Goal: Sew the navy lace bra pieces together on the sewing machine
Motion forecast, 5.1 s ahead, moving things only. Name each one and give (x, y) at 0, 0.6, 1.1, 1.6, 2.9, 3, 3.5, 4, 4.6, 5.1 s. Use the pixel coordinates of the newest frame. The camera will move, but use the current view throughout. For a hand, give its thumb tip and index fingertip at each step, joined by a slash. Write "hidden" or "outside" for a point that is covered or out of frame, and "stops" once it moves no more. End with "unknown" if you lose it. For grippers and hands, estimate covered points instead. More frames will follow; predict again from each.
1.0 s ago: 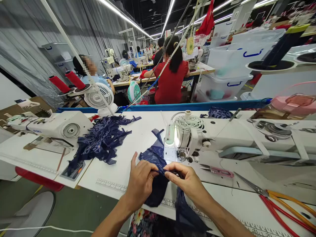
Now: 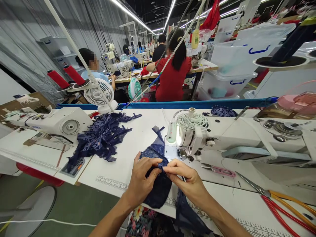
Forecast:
navy lace bra: (157, 176) (160, 172) (161, 176) (161, 178) (151, 152) (152, 149) (155, 144) stops
left hand: (158, 168)/(162, 165) (155, 163)/(157, 164) (155, 165)/(156, 168) (154, 177)/(156, 180) (165, 166)/(172, 167) (168, 162)/(175, 162) (175, 159)/(177, 161) (176, 162)/(178, 162) stops
right hand: (168, 173)/(161, 170) (174, 180)/(169, 170) (175, 173)/(170, 174) (176, 179)/(172, 182) (188, 166)/(179, 161) (191, 165)/(183, 160) (192, 164)/(185, 164) (192, 163)/(185, 162) (188, 162)/(182, 159) (187, 161)/(182, 162)

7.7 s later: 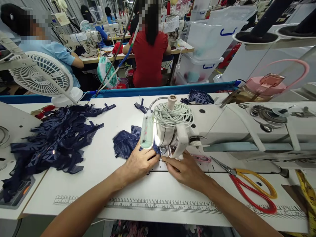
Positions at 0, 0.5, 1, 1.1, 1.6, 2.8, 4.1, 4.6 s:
navy lace bra: (131, 143) (129, 143) (129, 141) (128, 141) (128, 140) (134, 171) (153, 213) (157, 206)
left hand: (153, 158)/(158, 158) (149, 158)/(158, 156) (148, 155)/(159, 153) (148, 155)/(160, 152) (149, 153)/(158, 151) (139, 167)/(138, 176) (153, 196)/(150, 194) (154, 186)/(149, 182)

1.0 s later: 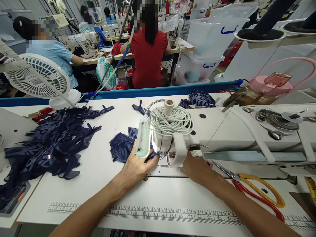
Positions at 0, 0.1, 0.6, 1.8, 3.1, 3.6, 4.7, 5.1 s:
navy lace bra: (126, 145) (125, 145) (124, 144) (130, 179) (149, 226) (154, 218) (158, 209) outside
pink thread snips: (202, 164) (202, 164) (202, 164) (202, 164) (202, 164) (197, 163) (185, 176) (210, 168)
left hand: (146, 159)/(158, 157) (146, 159)/(158, 156) (147, 157)/(156, 156) (135, 174)/(134, 184) (149, 207)/(147, 204) (150, 196)/(146, 191) (149, 196)/(149, 197) (145, 232)/(148, 226)

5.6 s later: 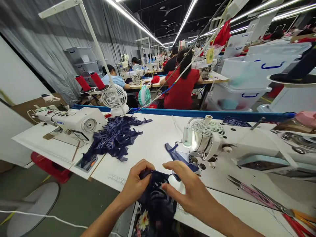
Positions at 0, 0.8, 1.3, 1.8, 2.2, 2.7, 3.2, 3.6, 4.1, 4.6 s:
navy lace bra: (159, 192) (156, 200) (160, 187) (177, 185) (179, 181) (181, 180) (184, 178) (182, 170) (185, 171) (187, 169)
left hand: (153, 173)/(154, 175) (143, 171)/(143, 176) (173, 161)/(174, 165) (186, 172)/(191, 169) (186, 172)/(191, 169) (186, 171)/(190, 169) (189, 172)/(193, 168) (179, 163)/(183, 167) (188, 170)/(194, 176) (189, 170)/(195, 170)
right hand: (167, 181)/(164, 173) (151, 180)/(153, 185) (173, 178)/(179, 185) (193, 181)/(190, 177) (194, 178)/(190, 168) (195, 177)/(192, 165) (199, 178)/(195, 171) (201, 191)/(196, 188) (208, 190)/(198, 187) (206, 185)/(196, 180)

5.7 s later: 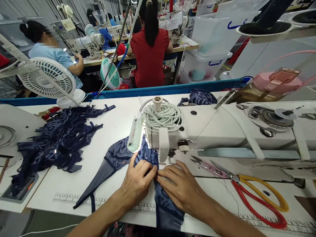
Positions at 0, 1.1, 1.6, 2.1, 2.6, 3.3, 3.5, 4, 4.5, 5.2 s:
navy lace bra: (147, 161) (146, 162) (146, 159) (138, 151) (133, 146) (129, 146) (126, 144) (124, 142) (125, 143) (119, 140)
left hand: (150, 171)/(158, 167) (150, 165)/(156, 164) (148, 159)/(156, 158) (149, 166)/(155, 166) (151, 159)/(156, 158) (149, 166)/(156, 166) (147, 162)/(155, 161) (149, 159)/(154, 160) (150, 163)/(158, 160) (143, 155)/(154, 151)
right hand: (164, 182)/(156, 179) (172, 183)/(155, 176) (176, 180)/(155, 171) (174, 182)/(154, 174) (174, 179)/(154, 169) (165, 183)/(152, 174) (164, 179)/(152, 170) (164, 177)/(154, 167) (171, 163)/(160, 162) (171, 164)/(157, 155)

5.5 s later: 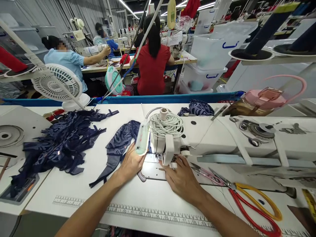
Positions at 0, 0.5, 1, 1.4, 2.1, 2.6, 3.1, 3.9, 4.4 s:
navy lace bra: (121, 144) (111, 163) (98, 212) (129, 189) (132, 180) (130, 173) (112, 210) (126, 166) (127, 161)
left hand: (144, 154)/(149, 153) (121, 188)/(127, 181) (90, 167)/(99, 162) (142, 150)/(145, 148) (154, 164)/(155, 153) (153, 157)/(155, 144) (126, 176)/(126, 158) (124, 189)/(132, 177) (150, 184)/(148, 159)
right hand: (169, 168)/(159, 161) (129, 180)/(114, 174) (120, 206)/(122, 205) (153, 184)/(148, 174) (157, 182)/(152, 172) (158, 181)/(153, 172) (143, 180)/(140, 178) (143, 213)/(132, 208) (166, 160)/(155, 159)

